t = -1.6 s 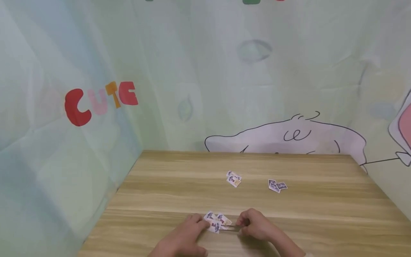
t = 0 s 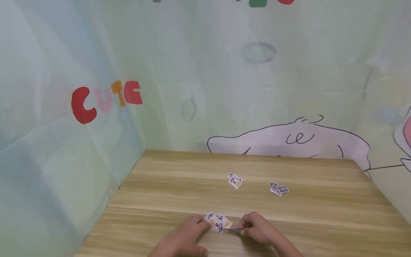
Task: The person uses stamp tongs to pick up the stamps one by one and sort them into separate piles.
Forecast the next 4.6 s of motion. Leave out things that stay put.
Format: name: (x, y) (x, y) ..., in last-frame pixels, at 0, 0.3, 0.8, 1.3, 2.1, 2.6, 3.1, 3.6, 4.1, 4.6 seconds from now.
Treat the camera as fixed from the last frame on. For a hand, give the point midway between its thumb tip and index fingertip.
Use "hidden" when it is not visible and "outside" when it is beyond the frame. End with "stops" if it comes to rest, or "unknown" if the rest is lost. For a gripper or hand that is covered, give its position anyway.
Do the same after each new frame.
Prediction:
metal stamp tongs: (236, 229) (237, 229) (240, 229) (242, 227) (245, 221) (249, 215) (254, 208) (256, 204) (260, 200) (257, 195)
cream stamp with blue and red figure: (217, 226) (219, 225) (222, 224) (226, 221) (228, 214) (233, 207) (238, 200) (241, 195) (245, 192) (243, 187)
left hand: (203, 237) (203, 237) (200, 231) (200, 226) stops
right hand: (232, 230) (235, 231) (238, 231) (240, 229) (244, 224) (247, 217) (251, 211) (254, 206) (257, 203) (255, 197)

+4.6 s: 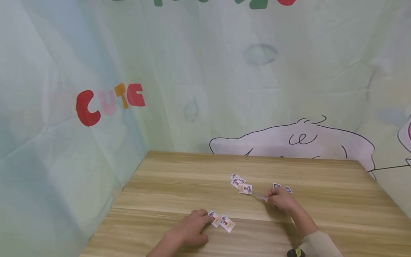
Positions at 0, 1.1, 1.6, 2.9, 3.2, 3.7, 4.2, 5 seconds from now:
metal stamp tongs: (260, 196) (259, 191) (259, 193) (257, 204) (254, 207) (248, 214) (241, 221) (236, 223)
right hand: (258, 198) (255, 194) (258, 199) (254, 208) (252, 211) (247, 216) (241, 223) (234, 224)

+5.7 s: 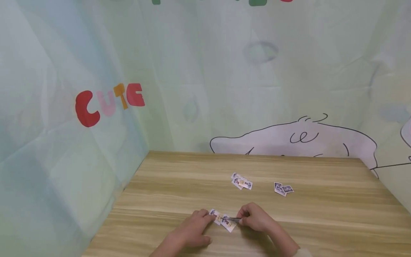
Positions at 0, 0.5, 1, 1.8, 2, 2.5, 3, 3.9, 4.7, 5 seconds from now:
metal stamp tongs: (233, 219) (233, 219) (235, 217) (243, 216) (246, 215) (250, 213) (255, 208) (258, 197) (257, 193) (258, 192)
cream stamp with blue and red figure: (216, 217) (216, 215) (217, 212) (226, 210) (228, 209) (233, 206) (237, 200) (242, 192) (242, 187) (242, 188)
left hand: (206, 226) (205, 226) (205, 228) (213, 229) (215, 231) (216, 233) (217, 233) (220, 236) stops
right hand: (232, 220) (232, 219) (234, 219) (241, 218) (244, 217) (247, 215) (252, 210) (256, 198) (254, 196) (255, 195)

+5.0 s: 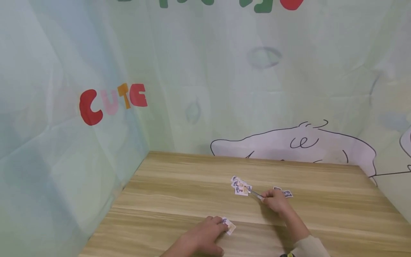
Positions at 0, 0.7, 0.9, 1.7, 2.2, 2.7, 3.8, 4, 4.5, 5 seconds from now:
metal stamp tongs: (258, 195) (259, 203) (258, 210) (255, 224) (251, 230) (247, 230) (244, 229) (245, 229) (251, 225) (256, 220)
cream stamp with blue and red figure: (229, 226) (229, 226) (229, 226) (229, 226) (227, 225) (227, 225) (227, 225) (227, 224) (233, 221) (237, 215)
left hand: (217, 239) (219, 238) (218, 238) (217, 235) (215, 238) (215, 239) (216, 239) (216, 239) (216, 235) (215, 229)
right hand: (254, 199) (257, 208) (257, 213) (254, 227) (250, 232) (246, 230) (243, 231) (244, 230) (248, 227) (253, 223)

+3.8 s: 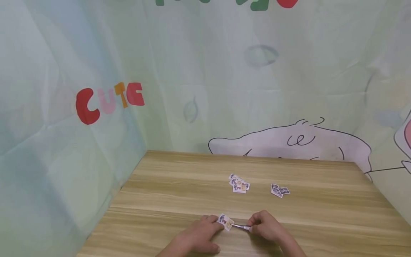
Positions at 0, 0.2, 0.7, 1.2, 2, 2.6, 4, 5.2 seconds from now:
metal stamp tongs: (242, 226) (243, 226) (249, 222) (254, 217) (256, 211) (258, 206) (261, 195) (271, 205)
cream stamp with blue and red figure: (225, 222) (225, 221) (231, 218) (236, 212) (239, 206) (241, 200) (246, 187) (246, 187)
left hand: (214, 237) (215, 236) (215, 233) (213, 227) (215, 221) (216, 215) (217, 210) (207, 211)
right hand: (241, 228) (242, 227) (246, 224) (251, 220) (255, 215) (255, 209) (258, 200) (269, 211)

